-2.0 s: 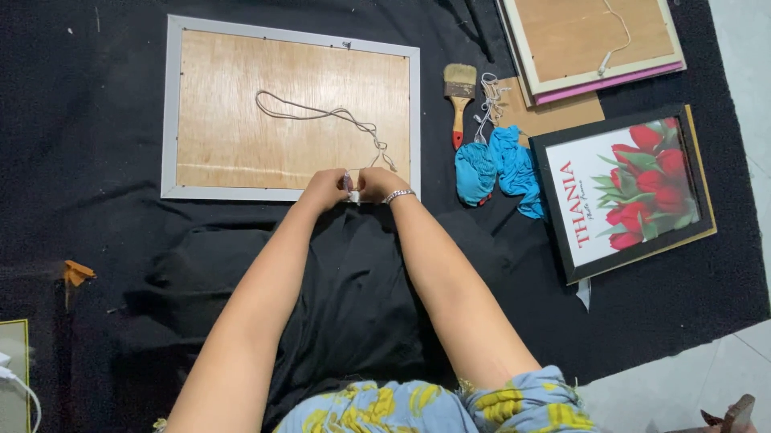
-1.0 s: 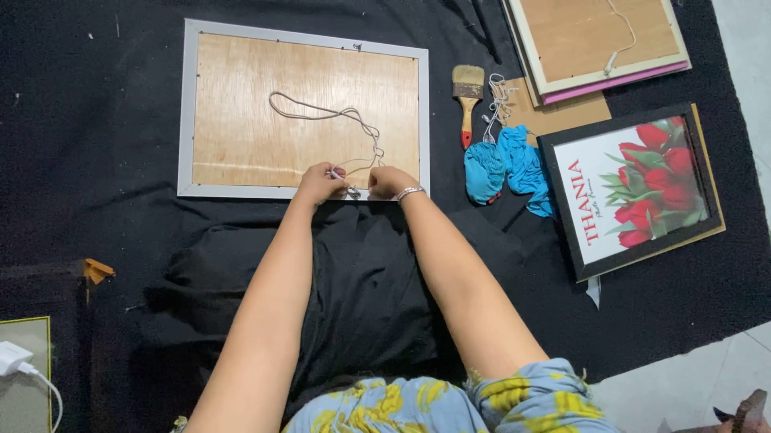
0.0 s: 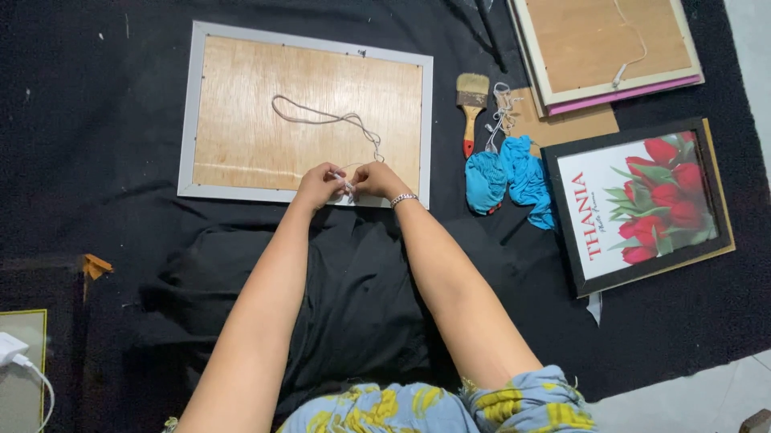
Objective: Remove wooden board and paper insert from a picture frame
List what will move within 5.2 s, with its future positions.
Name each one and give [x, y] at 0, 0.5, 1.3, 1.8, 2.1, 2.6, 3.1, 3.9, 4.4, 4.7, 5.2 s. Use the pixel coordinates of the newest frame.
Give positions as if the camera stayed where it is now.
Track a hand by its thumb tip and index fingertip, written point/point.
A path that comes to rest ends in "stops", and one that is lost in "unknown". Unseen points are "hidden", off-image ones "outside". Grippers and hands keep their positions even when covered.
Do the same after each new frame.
left hand: [348, 183]/[348, 175] [344, 175]/[342, 174] [350, 176]/[347, 172] [339, 174]/[328, 163] [348, 191]/[364, 168] [346, 183]/[342, 175] stops
right hand: [350, 192]/[351, 188] [356, 164]/[362, 169] [354, 192]/[354, 187] [354, 176]/[361, 181] [368, 178]/[369, 175] [365, 174]/[369, 173] [358, 183]/[354, 176] [390, 150]/[391, 125] [351, 188]/[352, 181] [349, 176]/[361, 182] [364, 149]/[364, 156]

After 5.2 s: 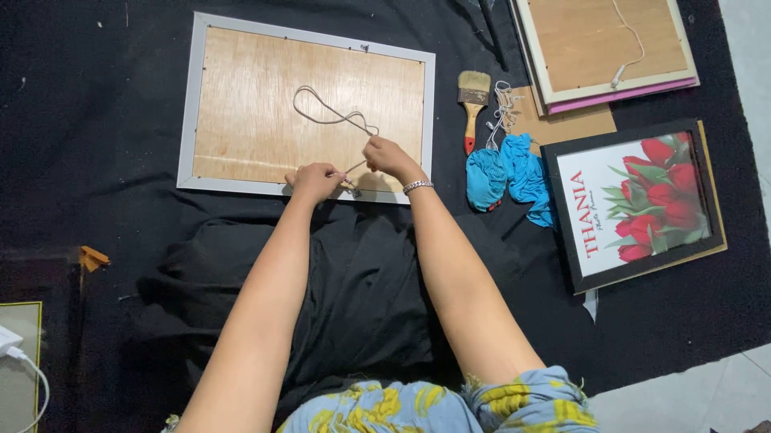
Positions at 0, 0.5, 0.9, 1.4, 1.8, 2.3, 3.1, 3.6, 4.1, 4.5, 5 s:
right hand: [364, 149]/[364, 157] [352, 186]/[352, 181] [352, 193]/[352, 183] [355, 173]/[367, 181] [364, 181]/[376, 186] [369, 171]/[365, 167] [356, 179]/[357, 177] [350, 176]/[358, 178] [354, 169]/[363, 180] [346, 182]/[356, 192] [355, 173]/[359, 170]

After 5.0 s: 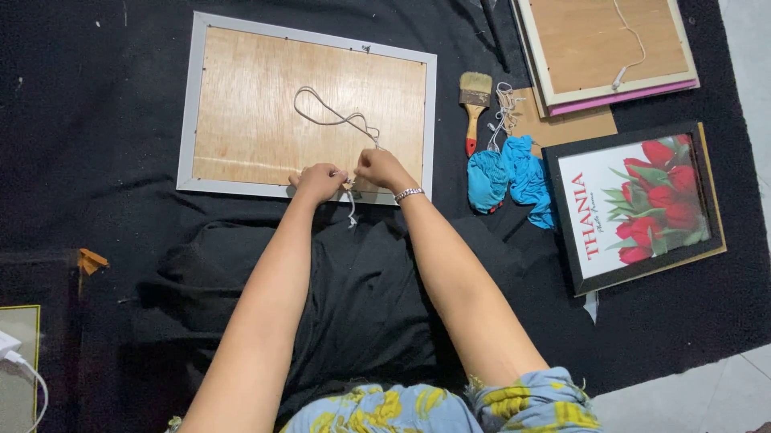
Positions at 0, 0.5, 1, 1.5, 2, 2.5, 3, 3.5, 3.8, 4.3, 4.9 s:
right hand: [355, 172]/[359, 169] [349, 177]/[358, 179] [346, 174]/[350, 182] [351, 182]/[349, 179] [348, 173]/[351, 179] [355, 152]/[361, 161] [353, 178]/[349, 170] [347, 184]/[345, 174] [353, 165]/[356, 168] [354, 165]/[355, 170] [344, 175]/[349, 171]

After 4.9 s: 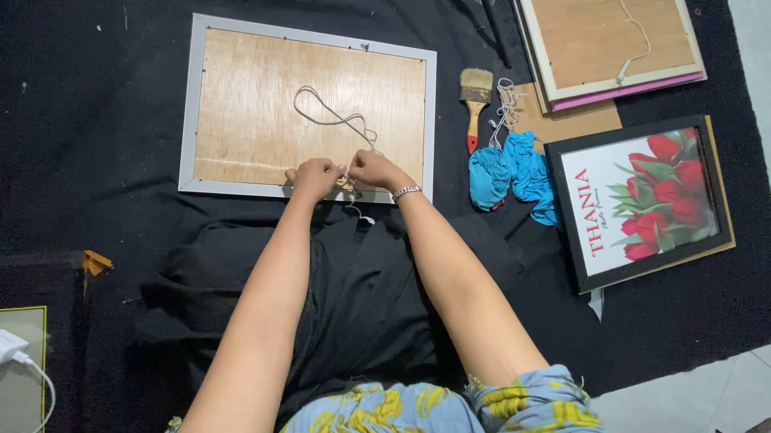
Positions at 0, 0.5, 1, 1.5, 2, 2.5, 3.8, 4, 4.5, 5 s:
right hand: [345, 176]/[350, 172] [350, 168]/[356, 171] [363, 148]/[369, 158] [352, 185]/[349, 172] [343, 187]/[347, 171] [356, 154]/[358, 163] [350, 166]/[355, 166] [359, 149]/[359, 156] [362, 164]/[359, 158] [353, 156]/[356, 156]

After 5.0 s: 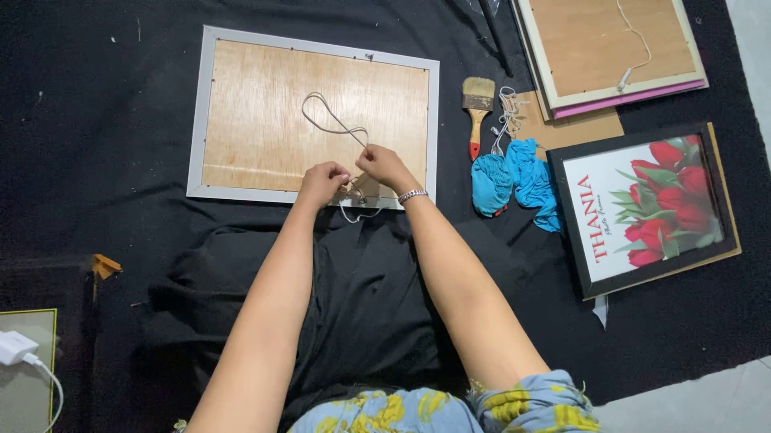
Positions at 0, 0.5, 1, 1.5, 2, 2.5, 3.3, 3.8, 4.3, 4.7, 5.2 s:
right hand: [356, 163]/[358, 163] [358, 157]/[358, 162] [351, 165]/[348, 177] [347, 191]/[344, 183] [350, 195]/[346, 181] [351, 178]/[355, 176] [355, 174]/[356, 175] [353, 180]/[356, 179] [350, 181]/[351, 179] [375, 130]/[373, 140] [361, 161]/[363, 156]

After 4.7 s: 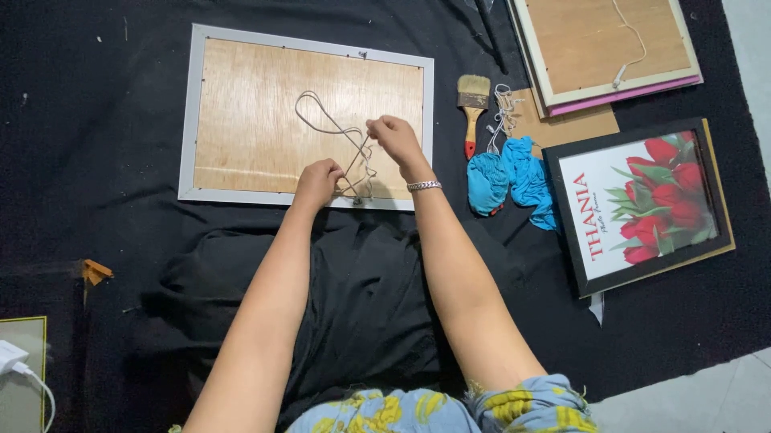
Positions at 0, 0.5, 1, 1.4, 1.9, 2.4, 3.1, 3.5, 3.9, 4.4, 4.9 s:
left hand: [343, 172]/[341, 176] [341, 170]/[340, 174] [341, 171]/[339, 175] [341, 171]/[340, 176] [340, 172]/[338, 176] [341, 171]/[339, 174] [342, 173]/[339, 171] [340, 172]/[339, 170] [343, 171]/[339, 168] [338, 165]/[336, 160] [340, 166]/[337, 160]
right hand: [369, 124]/[368, 134] [357, 156]/[358, 151] [346, 163]/[351, 162] [348, 165]/[352, 168] [342, 167]/[341, 175] [341, 182]/[343, 176] [348, 181]/[350, 177] [340, 167]/[350, 176] [344, 124]/[351, 138] [356, 160]/[356, 158] [347, 183]/[349, 181]

